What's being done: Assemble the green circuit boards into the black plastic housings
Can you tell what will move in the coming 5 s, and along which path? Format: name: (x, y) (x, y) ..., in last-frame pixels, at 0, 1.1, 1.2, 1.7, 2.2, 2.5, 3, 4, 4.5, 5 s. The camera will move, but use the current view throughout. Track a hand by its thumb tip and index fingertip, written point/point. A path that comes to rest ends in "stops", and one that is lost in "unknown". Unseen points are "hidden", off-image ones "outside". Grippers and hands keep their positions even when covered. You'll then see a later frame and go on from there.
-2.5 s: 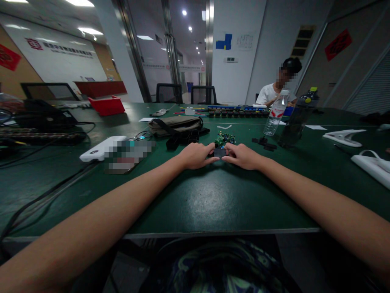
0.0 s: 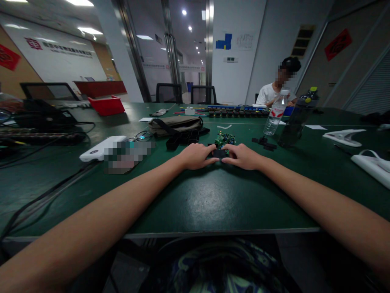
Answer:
flat black plastic cover: (220, 154) (220, 154) (221, 154) (236, 143) (233, 152) (233, 152) hidden hidden hidden hidden
black plastic housing: hidden (212, 148) (212, 148) (212, 148) (212, 148) (212, 151) (214, 154) (216, 153) stops
right hand: (222, 161)/(220, 155) (223, 158)/(222, 160) (223, 157)/(223, 159) (240, 137)/(244, 145) (235, 149)/(240, 152) (235, 151)/(238, 150) (226, 155)/(218, 150) (223, 157)/(218, 149) (223, 161)/(221, 152) (223, 162)/(221, 153)

